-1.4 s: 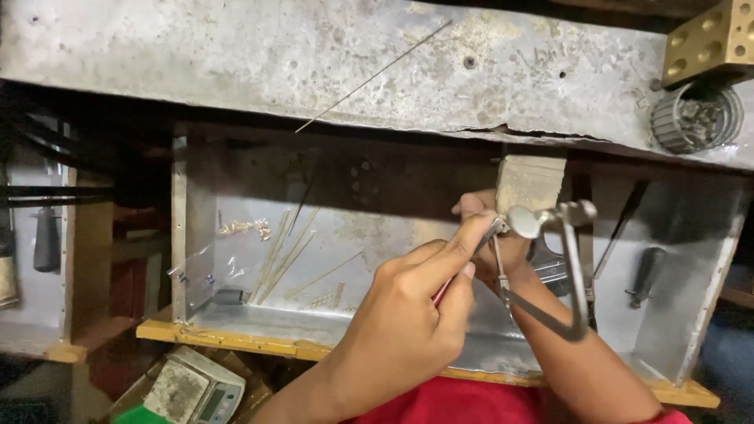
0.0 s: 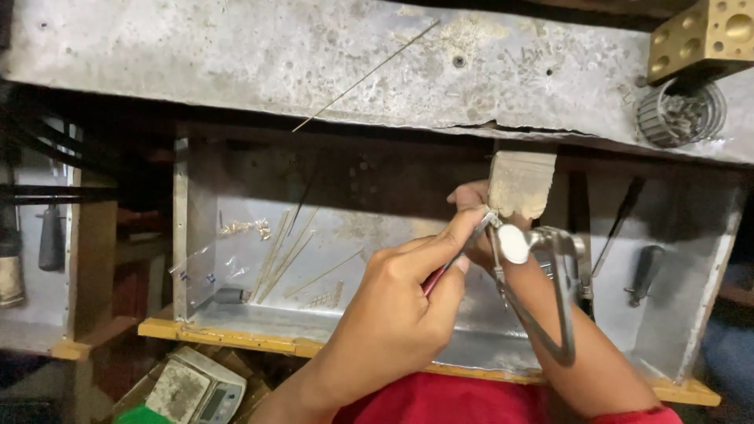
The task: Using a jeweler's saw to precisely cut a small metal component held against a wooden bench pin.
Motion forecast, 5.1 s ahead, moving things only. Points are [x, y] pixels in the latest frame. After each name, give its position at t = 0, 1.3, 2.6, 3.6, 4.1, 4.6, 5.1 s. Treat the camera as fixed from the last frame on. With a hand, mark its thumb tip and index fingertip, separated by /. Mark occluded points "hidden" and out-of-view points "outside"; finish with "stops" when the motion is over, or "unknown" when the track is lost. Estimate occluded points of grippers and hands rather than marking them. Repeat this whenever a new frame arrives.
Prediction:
jeweler's saw: [544, 283] [595, 280] [640, 261] [570, 288] [543, 271] [535, 278] [577, 320]
red-handled pliers: [448, 264] [445, 272] [471, 283] [462, 280] [460, 279] [456, 279] [454, 282]
small metal component: [491, 217] [486, 224] [520, 220] [514, 215] stops
left hand: [458, 268]/[485, 210] [453, 280]/[479, 218] [487, 283]/[513, 226] [485, 270]/[508, 217] stops
right hand: [460, 195]/[453, 207] [480, 233]/[482, 250] [509, 220]/[488, 225] [473, 206]/[506, 217] [464, 211]/[499, 235] [465, 207]/[489, 234] [490, 208]/[483, 205]

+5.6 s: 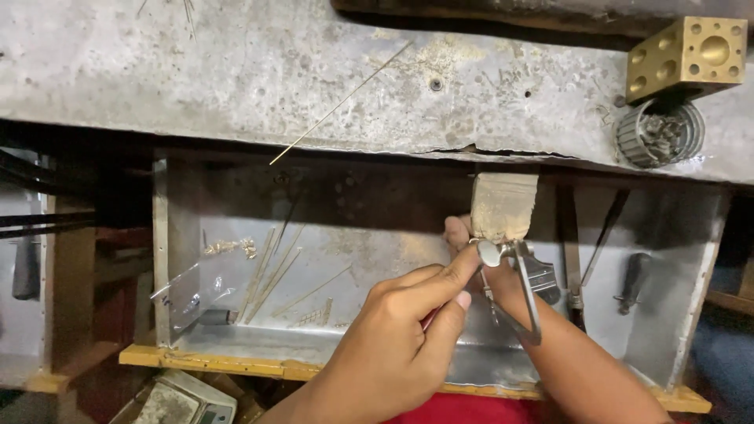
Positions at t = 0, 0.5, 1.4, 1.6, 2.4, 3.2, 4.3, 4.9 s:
jeweler's saw: [512, 286] [519, 295] [522, 298] [513, 293] [545, 300] [525, 284] [531, 292] [578, 338]
right hand: [446, 217]/[451, 239] [450, 219]/[452, 232] [452, 214]/[454, 227] [485, 226]/[458, 227] [479, 222]/[451, 226] [449, 225]/[471, 245] [462, 244]/[488, 242] [485, 218]/[486, 232]

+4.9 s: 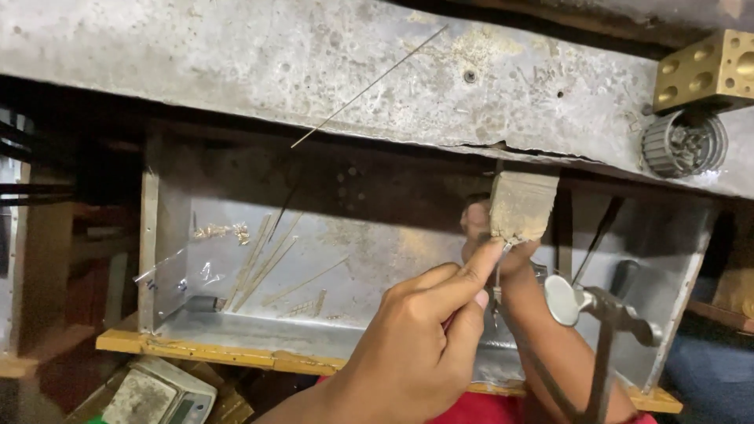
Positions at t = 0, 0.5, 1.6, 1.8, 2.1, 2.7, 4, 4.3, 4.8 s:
jeweler's saw: [577, 342] [517, 283] [534, 303] [514, 282] [521, 283] [535, 307] [554, 295] [556, 300] [550, 306]
right hand: [492, 219]/[490, 233] [467, 222]/[463, 240] [457, 211]/[460, 222] [453, 213]/[455, 227] [450, 213]/[453, 226] [454, 213]/[473, 224] [467, 210]/[475, 225] [464, 213]/[462, 235] [461, 208]/[456, 230]

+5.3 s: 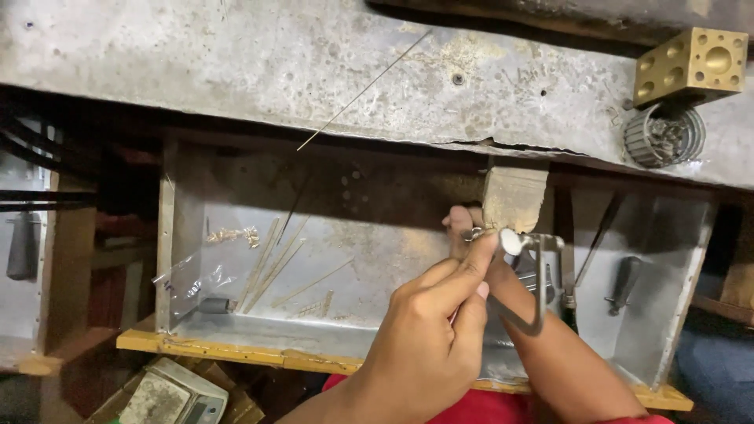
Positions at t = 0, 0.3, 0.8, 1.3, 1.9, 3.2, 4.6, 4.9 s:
jeweler's saw: [528, 280] [519, 274] [537, 301] [513, 273] [535, 302] outside outside outside
red-handled pliers: [456, 309] [457, 311] [453, 311] [456, 311] [455, 308] [454, 294] [733, 187] [721, 189]
small metal component: [500, 237] [500, 238] [502, 238] [506, 238] [512, 238] [630, 197] outside outside
left hand: [478, 290]/[495, 235] [480, 292]/[495, 233] [473, 294]/[497, 237] [478, 292]/[499, 240] [480, 294]/[501, 237] [469, 296]/[476, 240] [711, 221]/outside [702, 230]/[739, 129]
right hand: [458, 208]/[470, 227] [453, 209]/[446, 230] [464, 204]/[467, 217] [451, 210]/[453, 223] [457, 208]/[462, 220] [553, 222]/[534, 257] [735, 229]/[725, 171] [711, 219]/[715, 158]

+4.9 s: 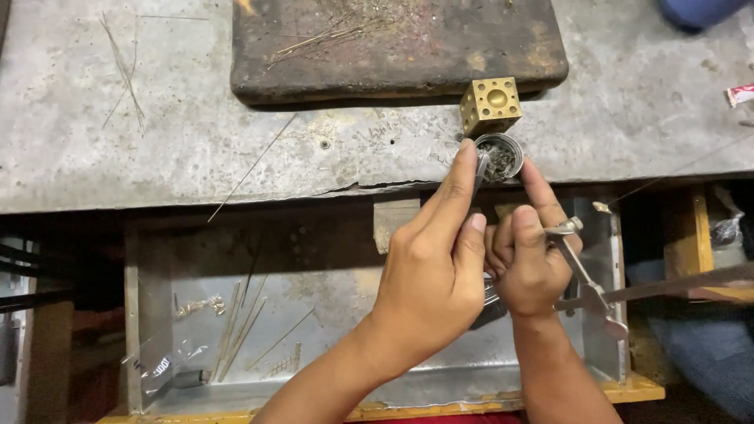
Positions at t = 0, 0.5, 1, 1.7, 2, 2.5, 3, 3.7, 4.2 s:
jeweler's saw: [648, 253] [576, 207] [541, 202] [472, 293] [457, 310] [473, 316] [470, 301] [467, 296] [462, 300]
red-handled pliers: [475, 191] [352, 258] [335, 283] [348, 328] [344, 331] [342, 325] [338, 324] [342, 325] [343, 329]
small metal component: [602, 207] [491, 226] [475, 217] [381, 278] [378, 271] [375, 261] [370, 252] [371, 255] hidden
left hand: [475, 222]/[470, 149] [372, 261]/[348, 193] [349, 292]/[338, 233] [348, 339]/[369, 271] [349, 335]/[368, 267] [351, 319]/[365, 257] [346, 308]/[362, 255] [357, 304]/[370, 256] [354, 306]/[371, 258]
right hand: [527, 211]/[525, 165] [441, 255]/[432, 279] [432, 249]/[424, 276] [386, 276]/[388, 296] [390, 270]/[411, 291] [391, 255]/[402, 274] [387, 251]/[389, 264] [388, 248]/[397, 270] [394, 248]/[399, 265]

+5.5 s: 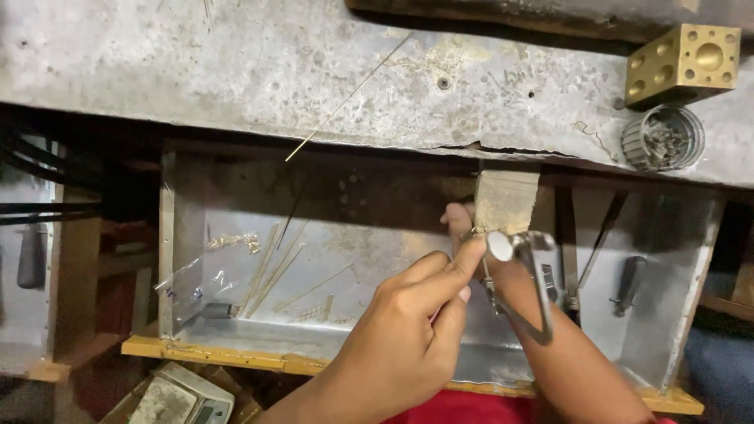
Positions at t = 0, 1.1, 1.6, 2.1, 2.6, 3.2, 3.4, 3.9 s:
jeweler's saw: [524, 283] [519, 284] [509, 275] [537, 291] [533, 286] [513, 284] stops
right hand: [452, 203]/[449, 224] [449, 207]/[447, 223] [448, 215]/[449, 228] [456, 210]/[450, 227] [456, 208]/[452, 225] [455, 217]/[453, 226] [450, 219]/[447, 230] [451, 224]/[446, 231]

